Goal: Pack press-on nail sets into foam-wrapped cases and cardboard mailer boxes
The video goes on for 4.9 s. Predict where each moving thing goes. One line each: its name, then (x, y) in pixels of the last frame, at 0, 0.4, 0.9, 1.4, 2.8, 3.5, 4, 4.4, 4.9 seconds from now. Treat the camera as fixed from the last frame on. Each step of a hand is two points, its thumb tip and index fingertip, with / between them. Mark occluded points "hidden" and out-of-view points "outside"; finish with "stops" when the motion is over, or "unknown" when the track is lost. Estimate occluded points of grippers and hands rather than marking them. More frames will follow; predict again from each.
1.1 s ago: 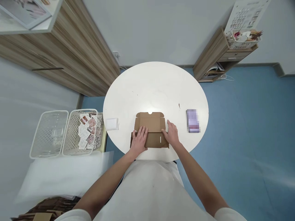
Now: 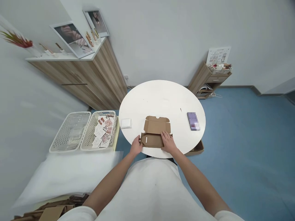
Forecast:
brown cardboard mailer box: (157, 133) (156, 134) (155, 134) (153, 137) (153, 136) (157, 136) (158, 136) (164, 124) (166, 118)
left hand: (141, 143)/(140, 135) (140, 141)/(141, 137) (145, 141)/(144, 136) (141, 144)/(142, 141) (148, 155)/(145, 135) (152, 155)/(147, 136) (150, 149)/(147, 144) (157, 138)/(155, 133) (160, 135)/(156, 127)
right hand: (163, 148)/(161, 133) (161, 151)/(160, 134) (159, 151)/(158, 135) (158, 160)/(155, 138) (162, 145)/(163, 143) (163, 147)/(166, 144) (167, 146)/(169, 143) (172, 136)/(171, 133) (173, 131)/(174, 128)

